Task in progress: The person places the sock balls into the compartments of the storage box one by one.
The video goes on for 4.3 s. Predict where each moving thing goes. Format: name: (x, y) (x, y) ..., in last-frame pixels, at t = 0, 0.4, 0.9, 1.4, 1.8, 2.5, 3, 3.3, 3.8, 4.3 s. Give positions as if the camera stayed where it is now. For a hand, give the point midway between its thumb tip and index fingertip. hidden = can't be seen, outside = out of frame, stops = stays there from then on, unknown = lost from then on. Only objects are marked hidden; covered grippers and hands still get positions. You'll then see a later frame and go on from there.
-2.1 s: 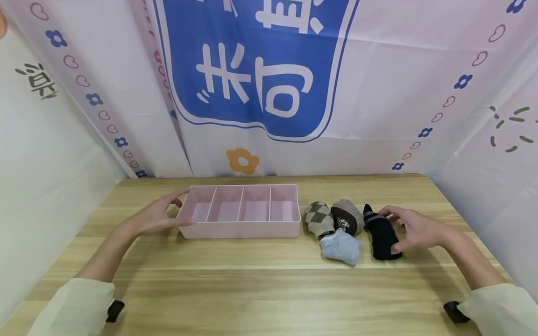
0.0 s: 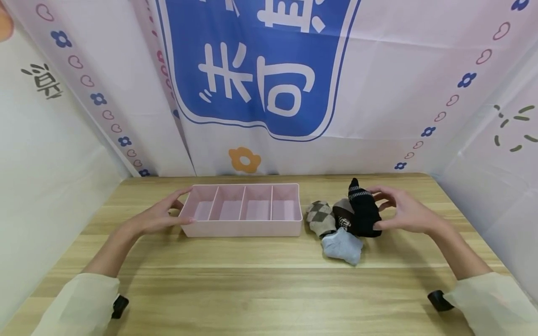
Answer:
black sock ball with grey stripes: (364, 211) (359, 210) (344, 207) (328, 201) (316, 199) (291, 199) (282, 198) (275, 197) (262, 199) (252, 199)
right hand: (360, 209) (354, 207) (340, 203) (324, 198) (312, 196) (287, 196) (277, 196) (270, 195) (257, 197) (247, 197)

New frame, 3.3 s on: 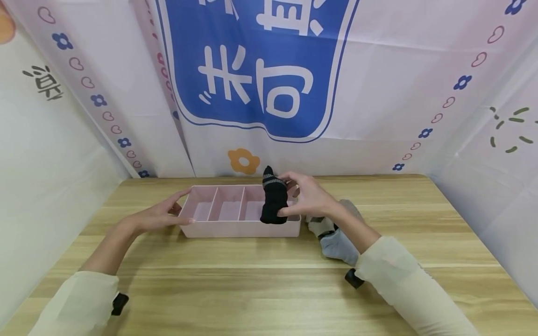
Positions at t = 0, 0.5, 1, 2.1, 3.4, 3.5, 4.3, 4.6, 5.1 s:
black sock ball with grey stripes: (274, 198) (261, 199) (251, 200) (233, 200) (216, 197) (215, 196) (206, 196) (203, 196) (200, 198)
right hand: (269, 196) (256, 198) (246, 198) (228, 198) (210, 195) (209, 194) (202, 195) (198, 193) (195, 194)

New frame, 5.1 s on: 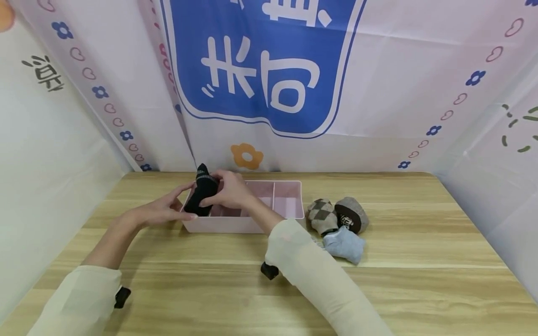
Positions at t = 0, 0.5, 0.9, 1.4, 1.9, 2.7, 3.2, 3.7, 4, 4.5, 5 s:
right hand: (197, 189) (195, 193) (195, 198) (197, 200) (196, 201) (199, 198) (216, 189) (246, 184) (262, 185) (288, 186) (311, 190)

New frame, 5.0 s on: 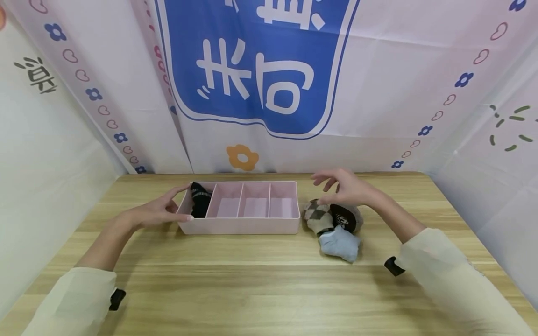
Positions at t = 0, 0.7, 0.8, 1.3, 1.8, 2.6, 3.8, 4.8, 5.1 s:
grey and brown sock ball with white logo: (346, 216) (346, 216) (346, 216) (346, 216) (346, 215) (346, 215) (342, 204) (325, 199) (319, 199)
right hand: (307, 190) (332, 199) (334, 202) (342, 212) (340, 213) (340, 213) (337, 202) (322, 197) (315, 196)

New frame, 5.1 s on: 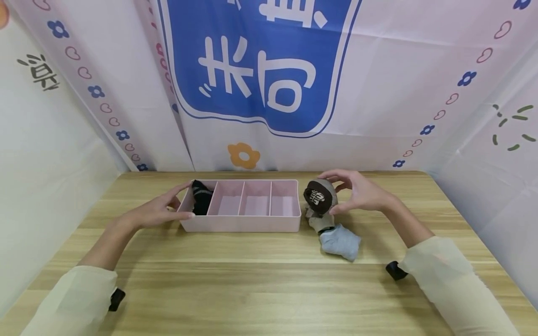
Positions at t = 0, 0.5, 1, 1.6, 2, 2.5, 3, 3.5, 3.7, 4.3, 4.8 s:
grey and brown sock ball with white logo: (320, 197) (310, 196) (302, 195) (290, 193) (281, 194) (272, 193) (265, 195) (259, 193) (257, 193) (252, 193) (242, 194)
right hand: (316, 194) (306, 194) (299, 193) (286, 192) (277, 191) (268, 191) (261, 193) (255, 191) (253, 192) (248, 191) (238, 192)

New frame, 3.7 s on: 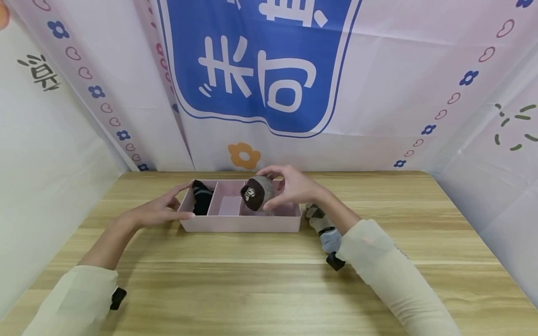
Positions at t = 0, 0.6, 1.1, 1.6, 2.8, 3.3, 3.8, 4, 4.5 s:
grey and brown sock ball with white logo: (257, 193) (253, 193) (242, 194) (233, 196) (229, 202) stops
right hand: (253, 192) (248, 191) (238, 192) (227, 193) (220, 200) (236, 196) (272, 193) (283, 192) (310, 199)

